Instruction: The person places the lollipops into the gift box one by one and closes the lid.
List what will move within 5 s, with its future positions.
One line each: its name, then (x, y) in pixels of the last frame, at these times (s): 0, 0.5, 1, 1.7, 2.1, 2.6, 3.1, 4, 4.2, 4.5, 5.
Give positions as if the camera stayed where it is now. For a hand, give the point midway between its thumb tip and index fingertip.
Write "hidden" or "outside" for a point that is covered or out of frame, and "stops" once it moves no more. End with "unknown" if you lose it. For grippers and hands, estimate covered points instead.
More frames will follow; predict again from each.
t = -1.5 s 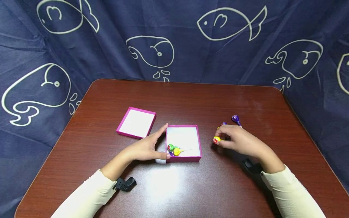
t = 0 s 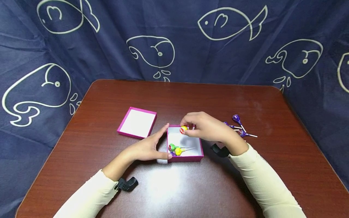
yellow lollipop: (184, 130) (178, 135) (177, 139) (178, 142) stops
right hand: (185, 132) (180, 136) (179, 140) (180, 143) (180, 143) (181, 142) (185, 139) (207, 133) (214, 133) (220, 135) (223, 138)

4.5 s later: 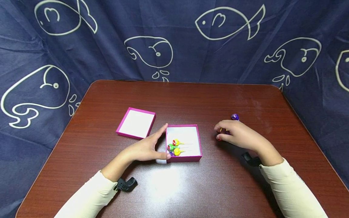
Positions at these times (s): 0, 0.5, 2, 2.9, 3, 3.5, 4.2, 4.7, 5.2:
red lollipop: (218, 139) (219, 137) (216, 135) (204, 128) (202, 128) (197, 128) (189, 128) (183, 130) (178, 132)
right hand: (219, 135) (222, 137) (217, 136) (207, 130) (205, 130) (200, 130) (191, 131) (185, 133) (180, 134)

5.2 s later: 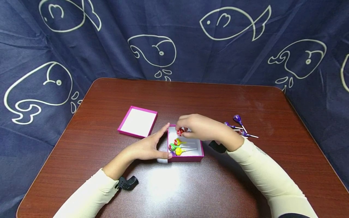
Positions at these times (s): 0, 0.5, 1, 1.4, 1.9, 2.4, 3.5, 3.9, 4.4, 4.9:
red lollipop: (181, 132) (176, 135) (174, 136) (173, 136) stops
right hand: (182, 134) (179, 137) (177, 138) (176, 137) (174, 138) (175, 139) (186, 128) (201, 124) (219, 123) (231, 128)

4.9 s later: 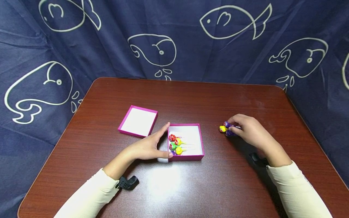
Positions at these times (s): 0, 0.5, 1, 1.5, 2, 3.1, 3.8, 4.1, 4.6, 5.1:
purple lollipop: (229, 133) (229, 133) (228, 134) (229, 133) (225, 130) (197, 125) (182, 130) (179, 131) (179, 133) (178, 135)
right hand: (232, 127) (231, 132) (231, 134) (231, 134) (228, 131) (199, 127) (184, 132) (182, 134) (181, 136) (182, 137)

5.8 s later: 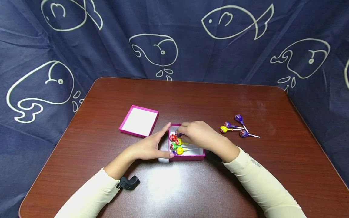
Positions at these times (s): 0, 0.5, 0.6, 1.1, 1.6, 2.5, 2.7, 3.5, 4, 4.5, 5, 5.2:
yellow lollipop: (224, 129) (224, 129) (224, 129) (224, 129) (224, 129) (224, 129) (224, 129) (224, 129) (220, 128) (212, 128) (197, 130) (191, 133)
right hand: (184, 137) (183, 139) (183, 139) (187, 136) (210, 124) (226, 129) (227, 131) (226, 131) (222, 130) (215, 130) (200, 133) (194, 136)

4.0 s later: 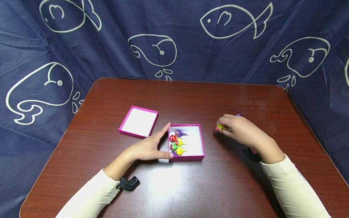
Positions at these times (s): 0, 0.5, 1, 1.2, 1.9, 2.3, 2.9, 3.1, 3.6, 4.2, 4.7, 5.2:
yellow lollipop: (219, 128) (211, 128) (197, 130) (190, 133) (176, 147) (175, 148) stops
right hand: (222, 130) (214, 130) (199, 133) (193, 136) (180, 148) (179, 151) (177, 151) (177, 151) (185, 140) (223, 128) (240, 128) (246, 132)

